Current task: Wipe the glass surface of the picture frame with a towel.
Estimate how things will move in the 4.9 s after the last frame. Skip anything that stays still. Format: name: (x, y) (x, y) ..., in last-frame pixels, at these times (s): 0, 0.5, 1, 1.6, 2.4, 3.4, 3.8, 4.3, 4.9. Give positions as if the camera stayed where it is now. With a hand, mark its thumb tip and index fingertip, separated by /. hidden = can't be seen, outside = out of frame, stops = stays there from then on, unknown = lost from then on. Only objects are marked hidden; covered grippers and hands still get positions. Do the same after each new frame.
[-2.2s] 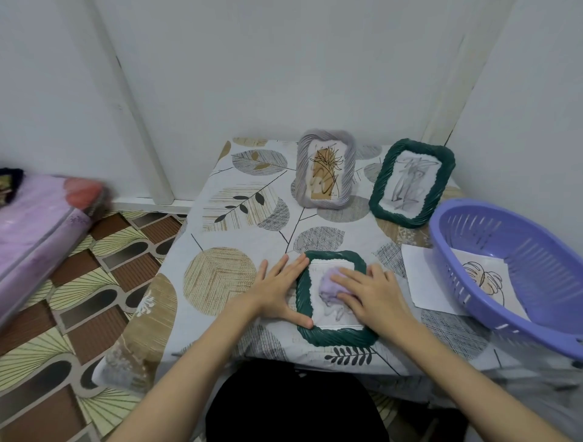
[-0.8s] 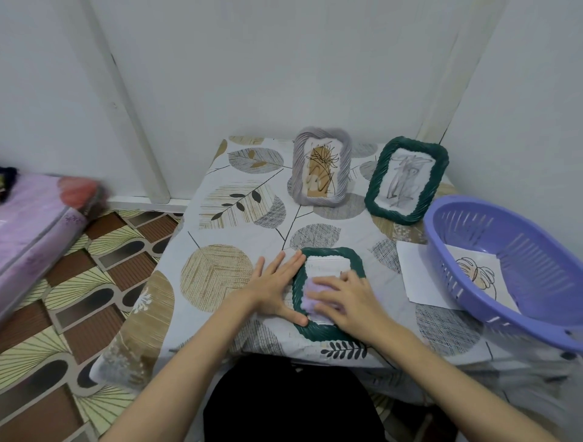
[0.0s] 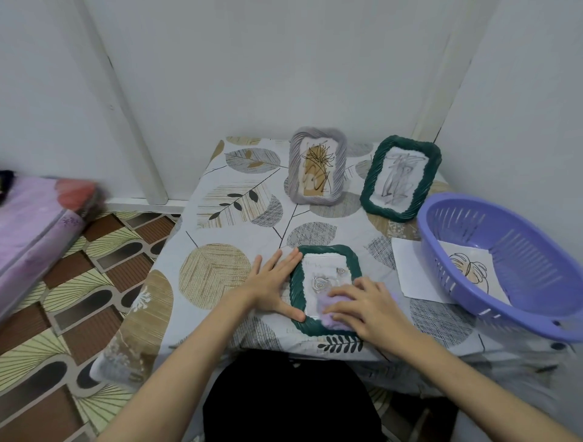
purple towel: (333, 310) (345, 297) (341, 292) (326, 311) (320, 301) (331, 311) (311, 296) (307, 291) (320, 295)
right hand: (333, 313)/(329, 311) (345, 294)/(335, 289) (340, 282)/(332, 274) (320, 319)/(316, 304) (312, 307)/(311, 310) (333, 314)/(325, 311) (316, 303)/(308, 293) (307, 296)/(302, 287) (320, 304)/(316, 290)

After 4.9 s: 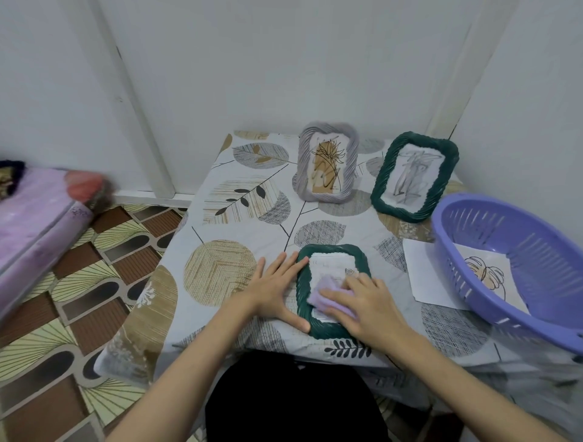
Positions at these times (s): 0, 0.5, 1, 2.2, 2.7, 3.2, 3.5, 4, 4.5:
purple towel: (328, 297) (340, 306) (329, 296) (333, 279) (335, 260) (199, 211) (245, 260) (218, 241) (234, 271)
green frame with rose drawing: (334, 291) (334, 291) (334, 291) (338, 293) (341, 302) (341, 302) (341, 302) (341, 302) (336, 296)
left hand: (308, 329)/(308, 255) (308, 328)/(308, 255) (308, 329)/(308, 256) (311, 328)/(300, 250) (337, 256)/(315, 219) (203, 204)/(194, 188) (240, 252)/(253, 243) (203, 225)/(208, 216) (231, 262)/(235, 243)
right hand: (327, 306)/(323, 291) (335, 314)/(328, 306) (327, 300)/(321, 297) (341, 274)/(333, 251) (342, 264)/(359, 236) (357, 278)/(358, 266) (357, 282)/(357, 270) (364, 281)/(364, 270) (347, 290)/(361, 263)

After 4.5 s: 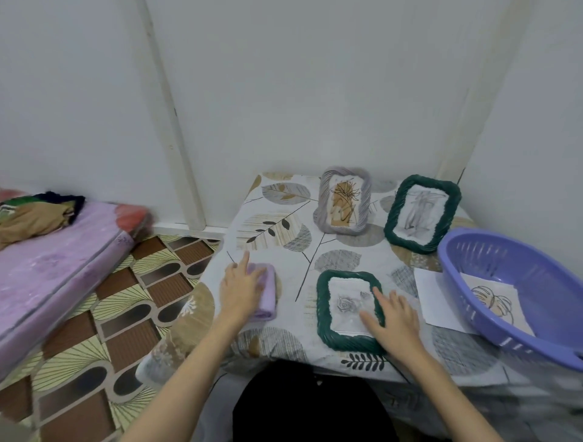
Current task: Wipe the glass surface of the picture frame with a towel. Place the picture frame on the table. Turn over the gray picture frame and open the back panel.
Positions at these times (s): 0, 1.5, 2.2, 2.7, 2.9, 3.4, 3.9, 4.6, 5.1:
green frame with rose drawing: (353, 311) (349, 274) (277, 195) (277, 198) stops
gray picture frame: (343, 200) (343, 200) (343, 200) (343, 200) (343, 200) (343, 200) (345, 200) (357, 239) (370, 266)
paper print of ochre plant: (343, 201) (343, 201) (343, 201) (343, 201) (343, 201) (343, 201) (345, 201) (355, 239) hidden
left hand: (262, 280)/(265, 266) (325, 281)/(320, 227) (261, 203)/(257, 168) (264, 204)/(259, 173) (266, 207)/(260, 176) (279, 196)/(274, 169) (332, 215)/(328, 185) (331, 259)/(327, 223) (398, 284)/(379, 234)
right hand: (363, 310)/(375, 287) (365, 253)/(392, 203) (295, 184)/(280, 160) (294, 185)/(279, 162) (296, 188)/(281, 164) (315, 178)/(314, 150) (360, 218)/(365, 184) (405, 235)/(401, 220) (389, 258)/(373, 245)

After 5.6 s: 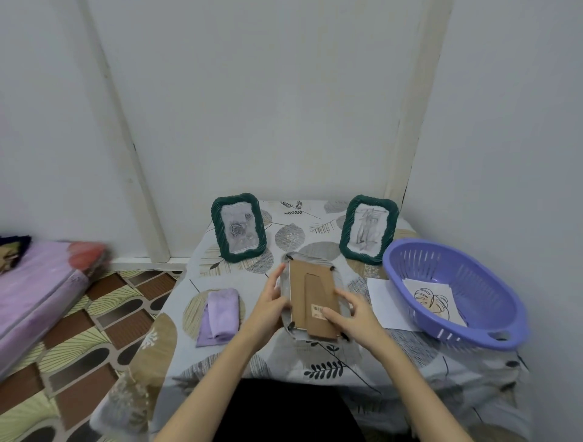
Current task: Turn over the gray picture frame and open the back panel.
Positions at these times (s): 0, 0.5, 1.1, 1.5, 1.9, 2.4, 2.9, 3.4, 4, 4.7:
gray picture frame: (312, 299) (305, 327) (305, 322) (305, 321) (305, 322) (305, 321) (307, 324) (307, 322) stops
brown cardboard back panel: (312, 299) (305, 327) (303, 320) (303, 319) (303, 320) (303, 318) (305, 316) (305, 313) (306, 312) (303, 306)
left hand: (289, 302)/(291, 265) (287, 329)/(277, 302) (291, 359)/(285, 340) (291, 358)/(286, 347) (293, 359)/(293, 348) (297, 339)/(281, 311) (295, 309)/(285, 292) (294, 306)/(286, 286) (295, 307)/(286, 283) (276, 307)/(279, 297)
right hand: (320, 310)/(332, 286) (310, 341)/(326, 312) (322, 364)/(329, 340) (325, 363)/(329, 346) (324, 361)/(327, 337) (324, 343)/(326, 316) (311, 303)/(322, 288) (310, 304)/(318, 287) (309, 305)/(317, 285) (298, 320)/(320, 310)

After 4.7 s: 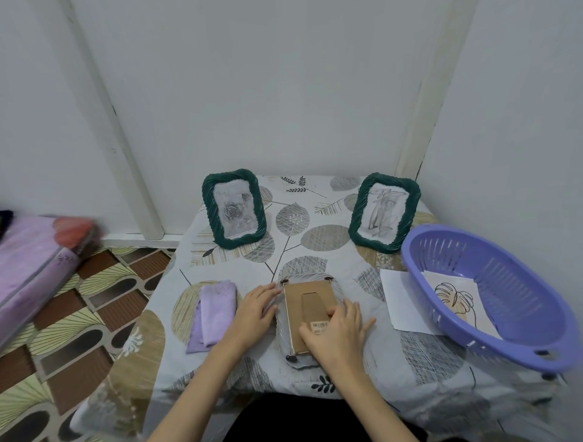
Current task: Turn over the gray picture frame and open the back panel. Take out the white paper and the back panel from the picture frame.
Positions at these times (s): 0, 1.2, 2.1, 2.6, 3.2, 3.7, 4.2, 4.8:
gray picture frame: (310, 320) (310, 321) (291, 320) stops
brown cardboard back panel: (311, 314) (359, 297) (357, 321) stops
paper print of ochre plant: hidden (311, 315) (292, 315) (290, 316) (323, 290) (381, 289) (413, 300) (409, 308)
left hand: (277, 304)/(281, 292) (278, 307)/(282, 289) (277, 310)/(267, 300) (284, 321)/(266, 298) (312, 296)/(309, 264) (372, 299)/(372, 271) (410, 314)/(401, 284) (424, 281)/(417, 258)
right hand: (303, 322)/(328, 308) (357, 299)/(376, 294) (299, 317)/(309, 300) (305, 315)/(308, 298) (341, 288)/(345, 268) (430, 304)/(416, 280) (437, 294)/(423, 269) (453, 317)/(475, 286)

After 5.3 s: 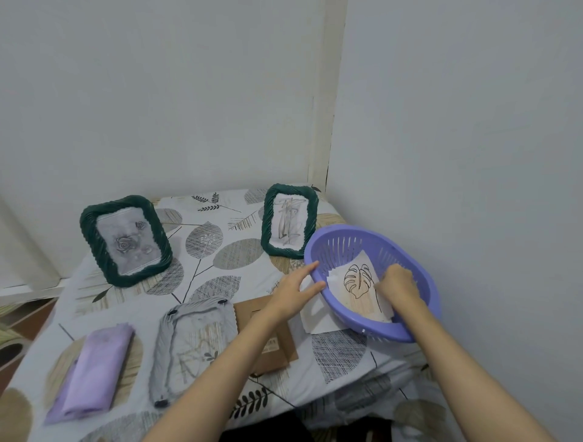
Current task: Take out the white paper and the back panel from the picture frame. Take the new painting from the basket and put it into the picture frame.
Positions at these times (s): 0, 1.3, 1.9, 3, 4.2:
brown cardboard back panel: (268, 337) (268, 337) (268, 337) (249, 339) (200, 349)
paper print of monstera leaf: (359, 286) (195, 337) (199, 343) (198, 348) (186, 358)
left hand: (324, 282)/(318, 258) (174, 358)/(179, 327) (181, 372)/(183, 335) (178, 371)/(174, 322) (178, 374)/(173, 333)
right hand: (384, 284)/(385, 286) (211, 354)/(210, 322) (210, 365)/(210, 328) (227, 329)/(241, 302) (195, 351)/(208, 317)

